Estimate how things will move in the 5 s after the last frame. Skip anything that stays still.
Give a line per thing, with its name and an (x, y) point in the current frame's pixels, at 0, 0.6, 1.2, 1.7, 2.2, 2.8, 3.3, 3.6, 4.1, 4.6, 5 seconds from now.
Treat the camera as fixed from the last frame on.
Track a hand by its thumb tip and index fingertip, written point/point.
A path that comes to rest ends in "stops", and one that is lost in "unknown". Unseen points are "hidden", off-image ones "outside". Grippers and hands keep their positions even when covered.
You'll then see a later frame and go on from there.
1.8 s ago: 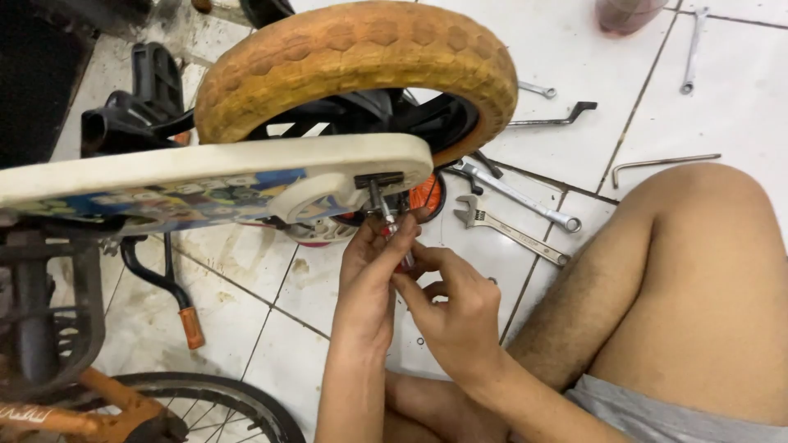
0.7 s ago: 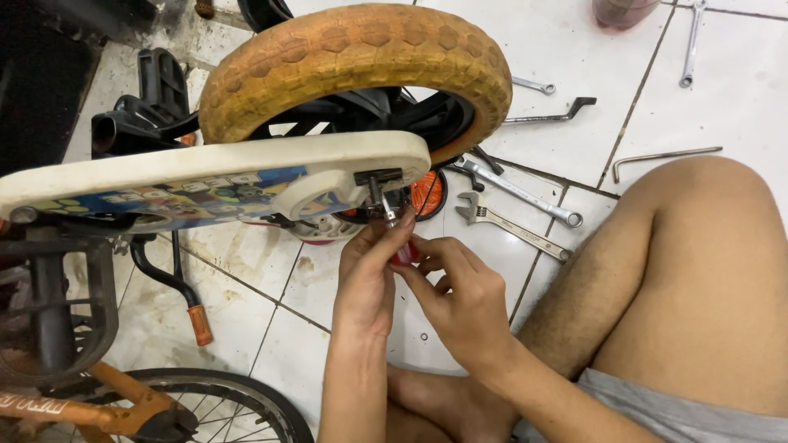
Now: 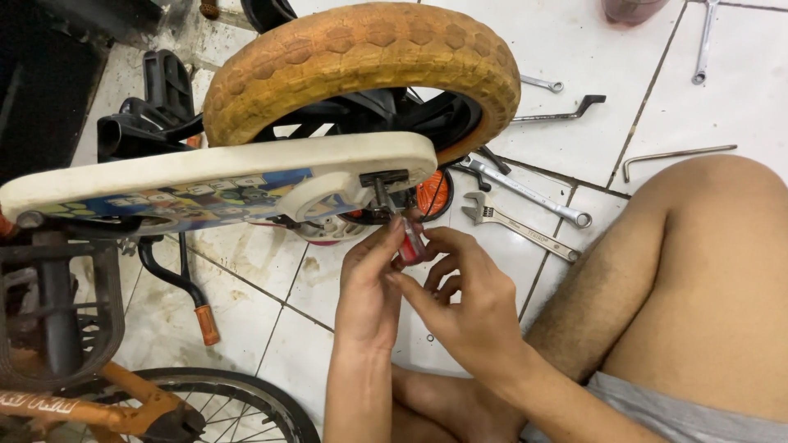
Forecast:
right hand: (398, 276)/(428, 238) (399, 265)/(411, 257) (405, 272)/(420, 259) (410, 255)/(411, 283) (402, 262)/(424, 253) (400, 275)/(421, 255) (406, 255)/(419, 267) (409, 265)/(426, 239) (410, 267)/(426, 250) (408, 272)/(428, 255) (403, 272)/(423, 254)

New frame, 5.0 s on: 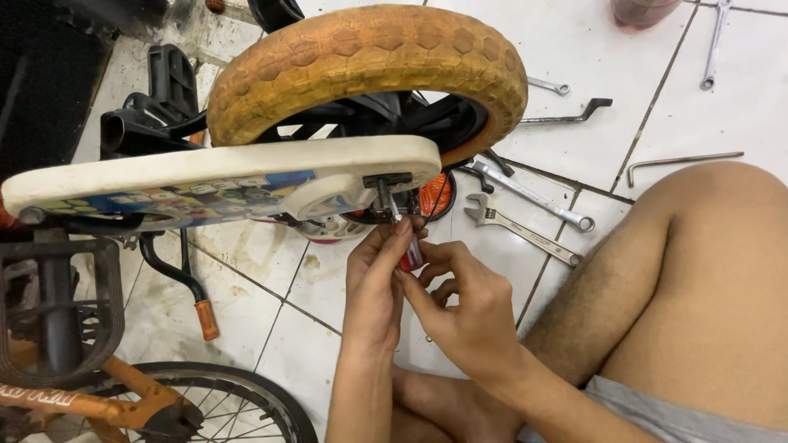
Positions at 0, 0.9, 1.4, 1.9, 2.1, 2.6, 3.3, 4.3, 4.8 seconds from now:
red-handled screwdriver: (408, 245) (406, 241) (411, 242) (409, 244) (411, 242) (413, 242) (409, 229) stops
left hand: (405, 229)/(413, 223) (403, 238)/(422, 221) (412, 235)/(417, 228) (413, 228)/(420, 228) (416, 229)/(423, 228) (426, 231)/(433, 231) (439, 238)/(445, 237) (446, 240)/(451, 236) (449, 241)/(454, 237)
right hand: (403, 274)/(424, 257) (406, 270)/(413, 281) (411, 279)/(419, 266) (413, 280)/(415, 272) (415, 280)/(416, 273) (417, 280)/(415, 271) (424, 270)/(413, 279) (425, 274)/(417, 289) (426, 276)/(419, 293)

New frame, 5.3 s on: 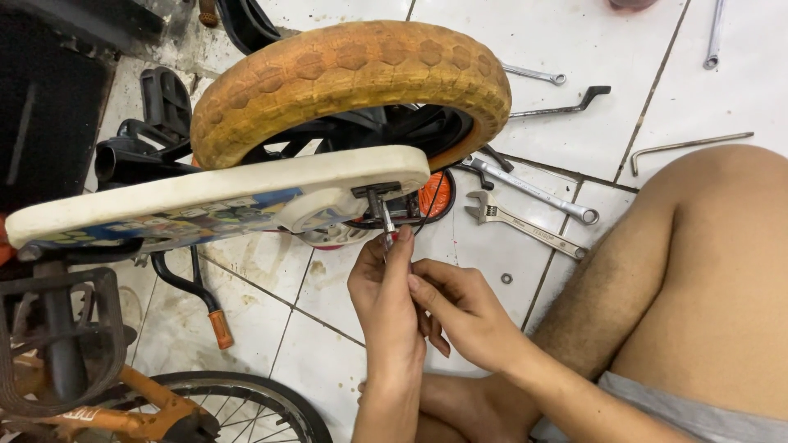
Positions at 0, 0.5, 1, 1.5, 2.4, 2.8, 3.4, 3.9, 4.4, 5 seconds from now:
red-handled screwdriver: (390, 236) (389, 240) (387, 246) (374, 251) (404, 248) (405, 248) (408, 237) (407, 235) (407, 237) (400, 239)
left hand: (437, 244)/(443, 239) (450, 244)/(453, 238) (451, 244)/(454, 238) (464, 251)/(468, 242) (442, 250)/(445, 240) (444, 250)/(447, 240) stops
right hand: (408, 281)/(407, 306) (411, 277)/(410, 307) (410, 274)/(409, 302) (400, 280)/(388, 299) (421, 269)/(413, 305) (415, 278)/(411, 296) (426, 248)/(425, 301) (419, 254)/(424, 305) (422, 255)/(423, 311) (416, 258)/(420, 313)

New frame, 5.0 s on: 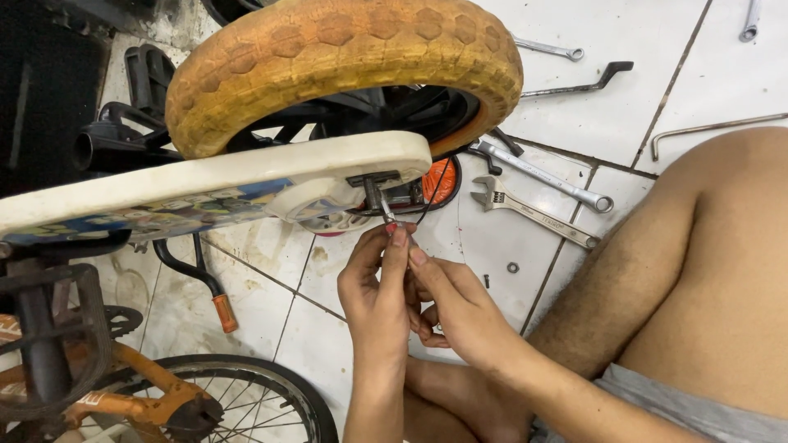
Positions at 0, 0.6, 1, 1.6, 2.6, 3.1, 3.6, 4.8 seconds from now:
red-handled screwdriver: (394, 229) (393, 237) (393, 232) (405, 241) (409, 242) (421, 240) (439, 233) (446, 191)
left hand: (443, 247)/(445, 232) (437, 244)/(441, 227) (439, 248)/(443, 231) (439, 247)/(444, 227) (448, 249)/(452, 225) (445, 249)/(449, 224) (388, 266)/(359, 222) (382, 223)/(373, 224)
right hand: (411, 250)/(414, 307) (415, 270)/(404, 298) (418, 265)/(406, 293) (409, 274)/(400, 281) (407, 275)/(410, 286) (430, 253)/(419, 273) (447, 232)/(437, 225) (393, 205)/(431, 210)

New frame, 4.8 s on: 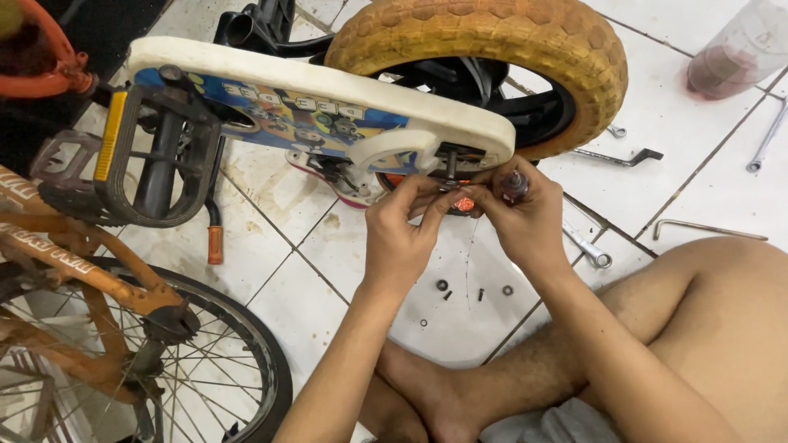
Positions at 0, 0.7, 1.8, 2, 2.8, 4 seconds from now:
red-handled screwdriver: (513, 186) (530, 186) (532, 178) (536, 174) stops
child's bicycle with yellow tire and white chain guard: (376, 108) (376, 108) (376, 108) (376, 108) (376, 108) (395, 108)
left hand: (454, 192)/(443, 190) (448, 182)/(446, 187) (447, 187)/(444, 172) (447, 187)/(446, 173) (454, 183)/(444, 178) (478, 160)/(463, 29)
right hand: (460, 184)/(494, 197) (462, 179)/(505, 199) (447, 187)/(502, 195) (455, 186)/(511, 193) (463, 181)/(515, 188) (461, 186)/(528, 175)

